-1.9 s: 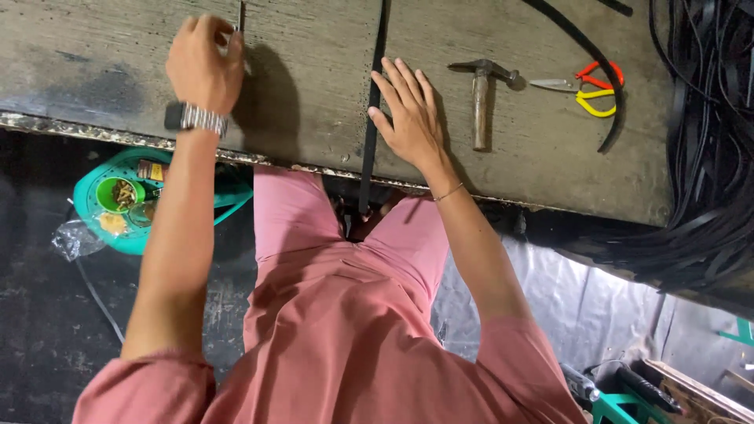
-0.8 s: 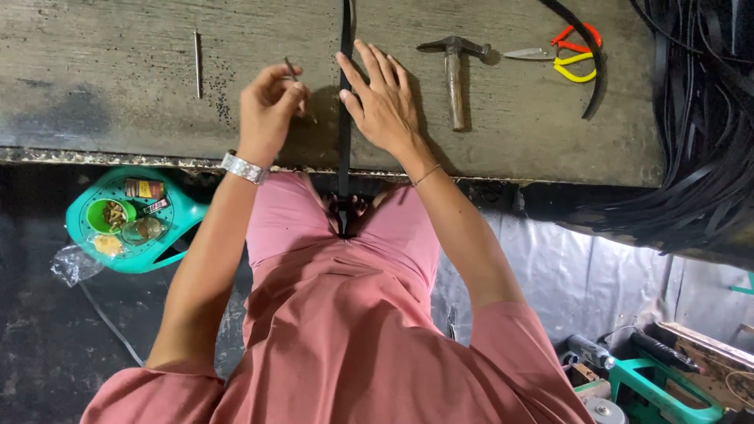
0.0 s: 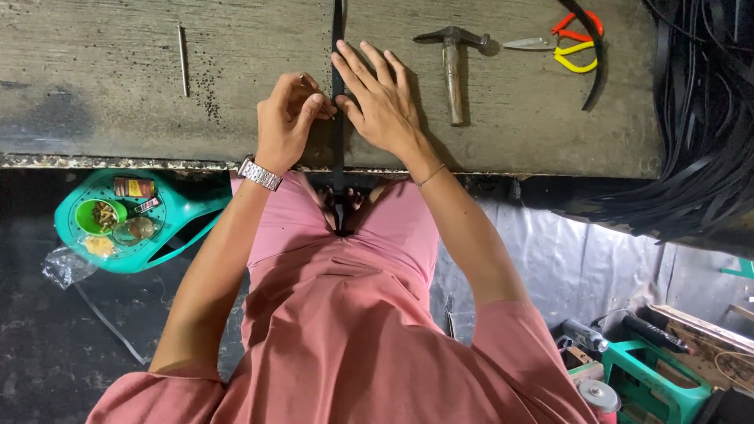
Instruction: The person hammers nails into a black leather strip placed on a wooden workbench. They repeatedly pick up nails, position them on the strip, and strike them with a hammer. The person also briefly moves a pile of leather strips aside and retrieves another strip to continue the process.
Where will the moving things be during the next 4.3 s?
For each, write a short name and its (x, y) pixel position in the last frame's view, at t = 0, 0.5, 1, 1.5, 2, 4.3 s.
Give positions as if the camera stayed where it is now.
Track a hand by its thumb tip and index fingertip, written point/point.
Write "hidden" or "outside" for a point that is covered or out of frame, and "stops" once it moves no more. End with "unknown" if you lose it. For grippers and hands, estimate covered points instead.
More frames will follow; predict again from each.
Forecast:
hammer with wooden handle: (452, 68) (452, 68) (452, 68) (452, 68) (459, 67) (393, 112)
thin metal hole punch: (317, 94) (324, 94) (327, 102) (330, 111) (328, 99) (340, 105)
left hand: (321, 93)/(315, 89) (329, 96)/(322, 89) (329, 102)/(328, 108) (329, 110)/(330, 115) (326, 105)/(328, 112) (337, 109)/(332, 118)
right hand: (339, 95)/(333, 54) (341, 96)/(334, 56) (338, 97)/(334, 56) (404, 70)/(430, 38) (455, 70)/(463, 69) (386, 130)/(396, 144)

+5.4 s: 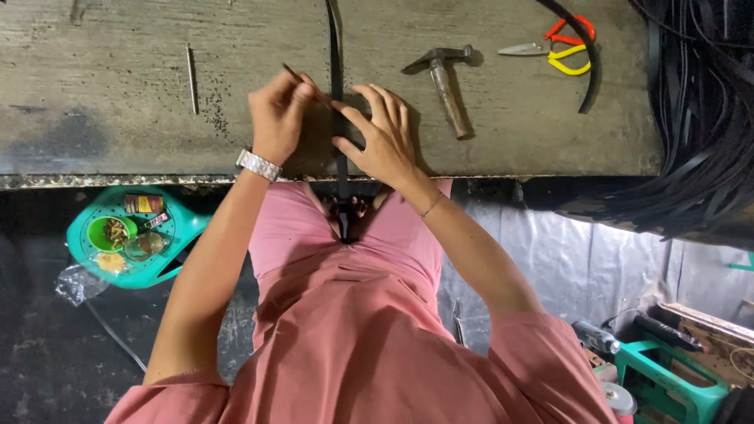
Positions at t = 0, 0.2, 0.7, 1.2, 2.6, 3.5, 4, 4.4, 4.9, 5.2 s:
hammer with wooden handle: (444, 85) (444, 85) (444, 85) (444, 85) (381, 110) (422, 59) stops
thin metal hole punch: (306, 86) (320, 97) (323, 95) (327, 95) (337, 105) (337, 105) (325, 103) (318, 87) stops
left hand: (311, 82)/(314, 92) (331, 97)/(329, 105) (330, 98)/(331, 101) (325, 100)/(330, 108) (340, 105)/(339, 105) (337, 111)/(337, 101) (316, 102)/(326, 110) (322, 85)/(322, 95) (320, 91)/(327, 100) (317, 93)/(327, 103)
right hand: (335, 137)/(336, 108) (335, 139)/(336, 98) (333, 139)/(336, 98) (335, 138)/(341, 104) (386, 133)/(406, 148) (365, 102)/(354, 82) (333, 133)/(332, 107) (332, 150)/(334, 97) stops

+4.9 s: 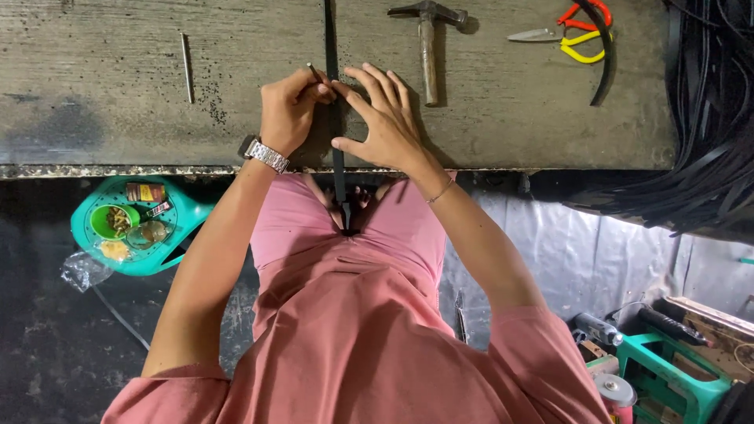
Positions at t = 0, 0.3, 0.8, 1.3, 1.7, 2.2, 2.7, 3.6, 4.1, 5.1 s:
hammer with wooden handle: (428, 46) (428, 46) (428, 46) (422, 40) (374, 95) (463, 118) (448, 61) (450, 55) stops
thin metal hole punch: (320, 79) (320, 80) (329, 88) (330, 91) (333, 92) (335, 92) (333, 93) (305, 61) (314, 75) (327, 83)
left hand: (320, 80)/(328, 90) (318, 83)/(327, 94) (327, 92)/(328, 105) (330, 95)/(330, 105) (336, 95)/(334, 102) (333, 95)/(334, 102) (337, 96)/(336, 100) (312, 57)/(315, 67) (320, 73)/(320, 83) (328, 85)/(331, 92)
right hand: (332, 140)/(333, 83) (332, 141)/(334, 84) (410, 73)/(420, 45) (414, 71)/(428, 80) (379, 128)/(399, 136) (381, 134)/(402, 141) (436, 78)/(455, 65) (329, 116)/(330, 82) (334, 122)/(335, 85) (434, 62)/(461, 46)

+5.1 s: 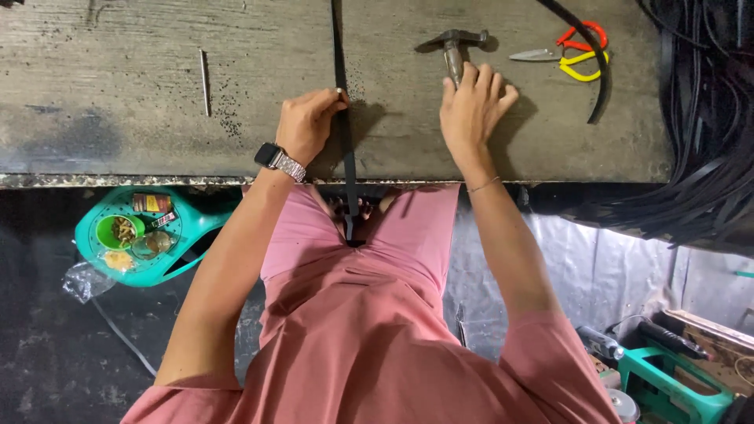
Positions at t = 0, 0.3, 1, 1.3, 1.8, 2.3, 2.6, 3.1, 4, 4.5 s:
hammer with wooden handle: (455, 67) (428, 70) (380, 110) (462, 60) (426, 98) (412, 100) (436, 68) stops
thin metal hole punch: (339, 95) (343, 96) (342, 103) (345, 98) (345, 98) (347, 99) (345, 98) (332, 86) (322, 87) (329, 97)
left hand: (339, 97)/(342, 103) (340, 99)/(344, 101) (340, 99)/(344, 100) (345, 99)/(345, 100) (345, 101)/(345, 101) (343, 99)/(343, 100) (344, 102)/(346, 98) (337, 86)/(335, 99) (330, 88)/(332, 92) (335, 98)/(336, 105)
right hand: (441, 76)/(466, 61) (425, 91)/(438, 89) (389, 123)/(404, 131) (447, 77)/(459, 72) (417, 111)/(430, 99) (400, 117)/(417, 122) (425, 85)/(437, 68) (346, 115)/(354, 108) (346, 125)/(354, 119) (346, 137)/(343, 106)

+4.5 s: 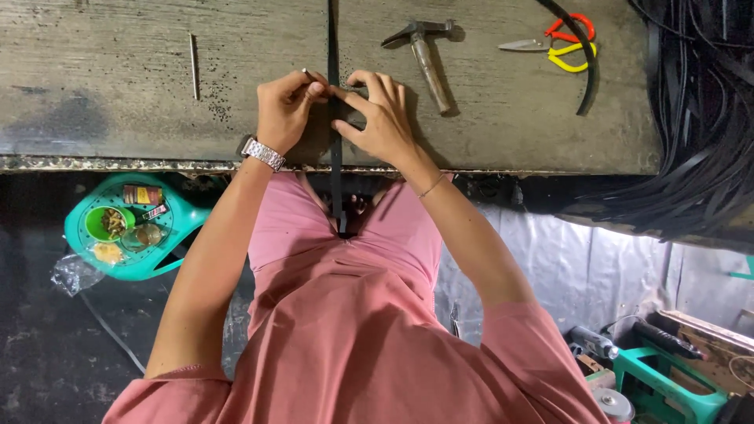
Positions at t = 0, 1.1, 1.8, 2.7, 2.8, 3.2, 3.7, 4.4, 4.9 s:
hammer with wooden handle: (426, 60) (426, 60) (430, 59) (371, 89) (412, 62) (370, 96) (436, 58) stops
thin metal hole punch: (317, 81) (320, 77) (332, 87) (328, 91) (333, 85) (333, 89) (336, 86) (308, 69) (313, 72)
left hand: (323, 81)/(324, 90) (321, 77)/(324, 86) (332, 89)/(330, 93) (335, 89)/(332, 94) (335, 89)/(334, 91) (334, 89)/(333, 91) (338, 93)/(332, 94) (310, 64)/(317, 75) (319, 72)/(321, 87)
right hand: (335, 124)/(332, 92) (335, 122)/(339, 92) (425, 72)/(437, 62) (381, 108)/(402, 124) (411, 100)/(424, 115) (376, 118)/(396, 135) (369, 96)/(371, 69) (336, 125)/(340, 108) (334, 121)/(334, 82)

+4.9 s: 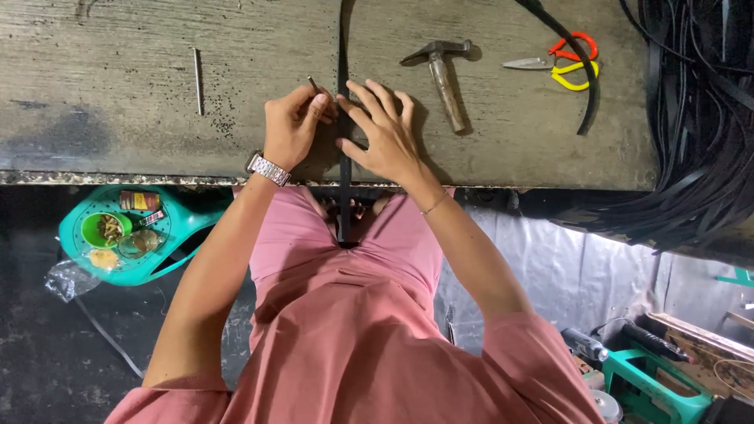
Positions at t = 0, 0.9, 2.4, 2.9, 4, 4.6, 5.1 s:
hammer with wooden handle: (442, 79) (442, 79) (474, 137) (519, 177) (453, 85) stops
thin metal hole punch: (320, 94) (334, 106) (350, 113) (352, 117) (316, 81) (332, 91) (334, 90)
left hand: (327, 95)/(328, 108) (332, 110)/(334, 118) (342, 116)/(344, 123) (348, 118)/(345, 125) (324, 80)/(326, 94) (337, 89)/(337, 97) (336, 92)/(338, 101)
right hand: (339, 140)/(340, 101) (340, 150)/(340, 103) (421, 157)/(428, 176) (455, 185)/(453, 177) (347, 135)/(351, 121) (347, 135)/(347, 93) (348, 136)/(347, 92)

